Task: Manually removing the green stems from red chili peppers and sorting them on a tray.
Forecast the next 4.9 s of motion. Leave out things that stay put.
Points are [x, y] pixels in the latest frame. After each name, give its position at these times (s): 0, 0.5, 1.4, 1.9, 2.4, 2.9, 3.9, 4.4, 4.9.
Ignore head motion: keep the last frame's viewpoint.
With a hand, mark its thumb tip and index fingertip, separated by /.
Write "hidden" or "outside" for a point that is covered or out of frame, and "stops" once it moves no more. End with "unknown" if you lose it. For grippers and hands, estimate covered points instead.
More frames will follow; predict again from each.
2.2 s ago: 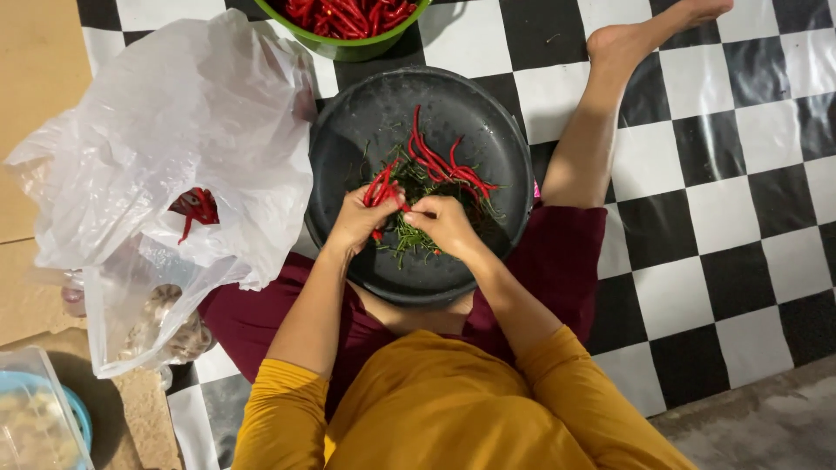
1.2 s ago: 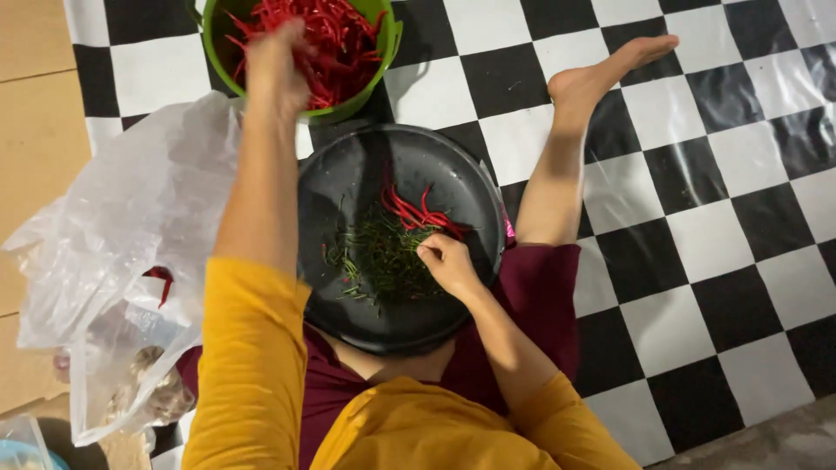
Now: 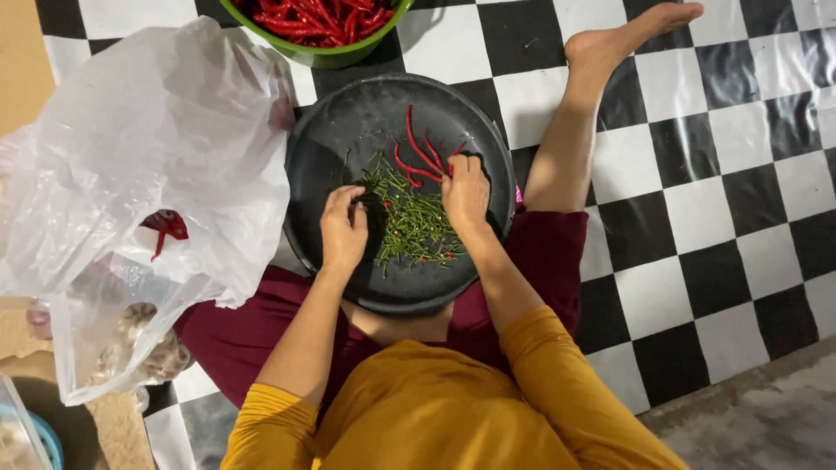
red chili pepper: hidden hidden hidden hidden hidden [457, 185] [344, 200] [352, 204] [352, 209]
long red chili pepper: [413, 134] [413, 134] [413, 134] [413, 134] [413, 134] [413, 134] [413, 134] [413, 134] [385, 157]
left hand: [361, 206]/[365, 191] [361, 207]/[366, 194] [387, 218]/[391, 201] [364, 63]/[362, 24] [357, 144]/[352, 126] [376, 213]/[379, 198] [364, 200]/[367, 194] [363, 208]/[366, 196] [357, 197]/[366, 190]
right hand: [446, 179]/[450, 164] [427, 176]/[423, 176] [393, 210]/[391, 207] [422, 216]/[419, 212] [446, 188]/[440, 185] [431, 185]/[437, 179] [398, 204]/[402, 209] [439, 180]/[440, 179] [413, 187]/[418, 185]

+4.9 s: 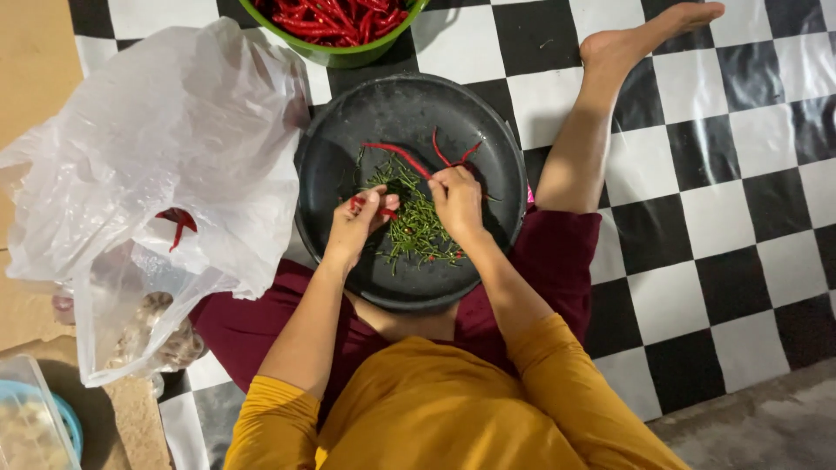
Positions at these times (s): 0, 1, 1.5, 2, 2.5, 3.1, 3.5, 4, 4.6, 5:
red chili pepper: [370, 206] [352, 203] [353, 205] [363, 213] [357, 208] [352, 206] [349, 205] [359, 211] stops
long red chili pepper: [402, 155] [362, 201] [365, 202] [377, 204] [369, 199] [364, 196] [362, 197] [370, 202] [386, 209] [383, 203]
red chili pepper: [441, 150] [441, 150] [447, 190] [400, 205] [383, 209] [373, 204] [371, 205] [379, 214] [391, 226] [390, 223]
red chili pepper: hidden hidden hidden hidden hidden [456, 203] [451, 202] [449, 199] [402, 211] [394, 208]
left hand: [374, 194]/[384, 187] [362, 188]/[372, 191] [363, 188]/[373, 194] [391, 205]/[394, 194] [383, 196]/[387, 190] [368, 190]/[375, 186] [370, 195]/[375, 190] [385, 199]/[390, 193] [410, 218]/[407, 210] [402, 211]/[399, 202]
right hand: [430, 185]/[436, 183] [481, 190]/[482, 184] [461, 198]/[463, 193] [412, 217]/[410, 210] [409, 217]/[408, 210] [461, 191]/[462, 176] [453, 208]/[448, 199] [446, 192]/[448, 182] [423, 204]/[425, 195] [440, 191]/[443, 197]

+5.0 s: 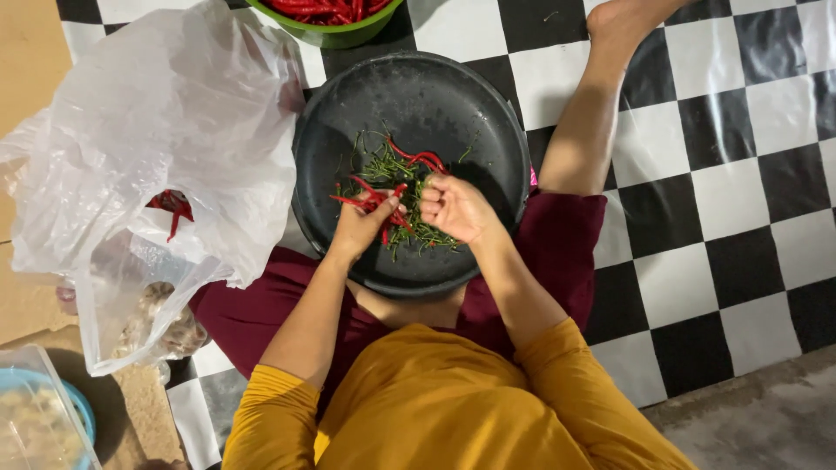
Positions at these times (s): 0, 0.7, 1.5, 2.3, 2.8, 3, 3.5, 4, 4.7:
curved red chili pepper: [430, 159] [430, 159] [432, 167] [368, 178] [364, 182] [365, 183] [369, 182] [359, 179] hidden
thin red chili pepper: [405, 154] [405, 154] [405, 154] [405, 154] [405, 154] [414, 163] [375, 179] [367, 181] hidden
left hand: [398, 201]/[395, 192] outside [369, 183]/[374, 193] [366, 176]/[370, 174] [360, 178]/[362, 175] [360, 178]/[364, 176] [377, 180]/[380, 173] [358, 174]/[366, 173] outside
right hand: [435, 178]/[439, 185] [459, 182]/[459, 182] [455, 187]/[459, 179] [407, 203]/[407, 193] [455, 185]/[456, 169] [439, 188]/[443, 177] [407, 199]/[406, 200] [410, 197]/[407, 204] [440, 199]/[441, 193]

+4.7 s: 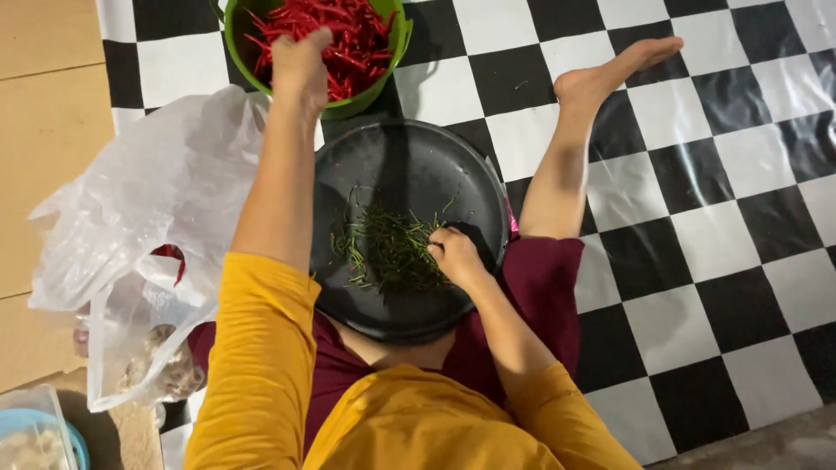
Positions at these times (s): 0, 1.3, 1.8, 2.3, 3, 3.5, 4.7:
white plastic bag: [150, 222] [183, 210] [189, 200] [189, 198] [177, 205] [181, 183] [208, 230]
large handful of red chilies: hidden hidden hidden hidden hidden [151, 170] [320, 247]
left hand: [320, 33]/[313, 30] [203, 212]/[200, 211] [236, 257]/[226, 236] [249, 254]/[233, 238] [211, 216]/[183, 195] [151, 207]/[119, 171] [332, 243]/[320, 233]

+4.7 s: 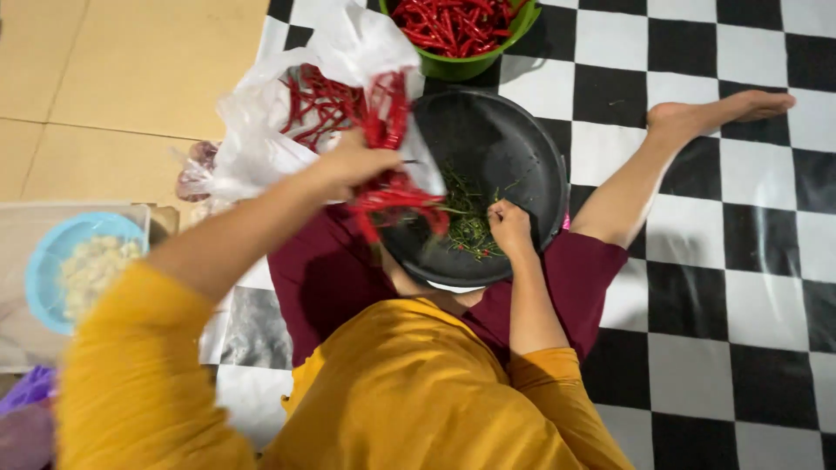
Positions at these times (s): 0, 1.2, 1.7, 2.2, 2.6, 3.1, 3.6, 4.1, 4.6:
white plastic bag: [307, 117] [276, 118] [276, 106] [261, 95] [280, 102] stops
large handful of red chilies: [388, 170] [465, 177] stops
long wavy red chili pepper: hidden [391, 174] [391, 174] [391, 174] [409, 180] [425, 187] [374, 157] [406, 158] [399, 163]
left hand: [400, 167]/[392, 159] [297, 145]/[276, 116] [294, 171]/[280, 167] [341, 140]/[320, 118] [388, 170]/[386, 167] [410, 181]/[410, 174] [390, 151]/[375, 147] [425, 163]/[428, 157] [416, 158]/[417, 155]
right hand: [491, 216]/[489, 215] [464, 211]/[470, 186] [484, 193]/[491, 181] [483, 205]/[487, 205] [478, 195]/[481, 193] [470, 182]/[472, 168] [463, 179]/[460, 169] [443, 184]/[447, 174] [480, 193]/[477, 193]

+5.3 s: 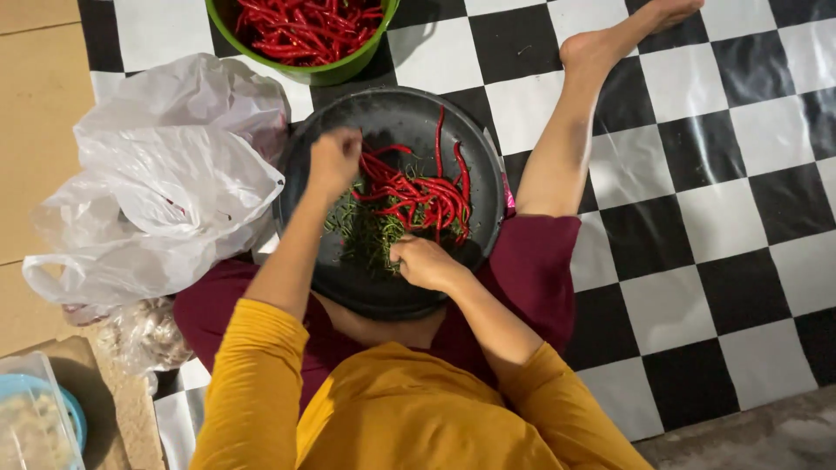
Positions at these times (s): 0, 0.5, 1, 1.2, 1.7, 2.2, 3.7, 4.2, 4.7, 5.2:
red chili pepper: [367, 162] [358, 159] [346, 165] [338, 177] [346, 182] [378, 196] [378, 252] [377, 262] [301, 23] hidden
left hand: [355, 143]/[357, 137] [367, 163]/[354, 154] [338, 163]/[336, 148] [324, 172]/[319, 156] [343, 188]/[338, 175] [361, 192]/[359, 185] [382, 226]/[378, 224] [389, 233]/[388, 232] [303, 46]/outside [359, 191]/[350, 183]
right hand: [405, 265]/[398, 264] [396, 253]/[391, 248] [403, 229]/[398, 225] [408, 223]/[402, 215] [402, 216]/[400, 208] [395, 220]/[394, 216] [410, 213]/[408, 206] [420, 204]/[418, 209] [441, 205]/[437, 203] [439, 196]/[440, 189]

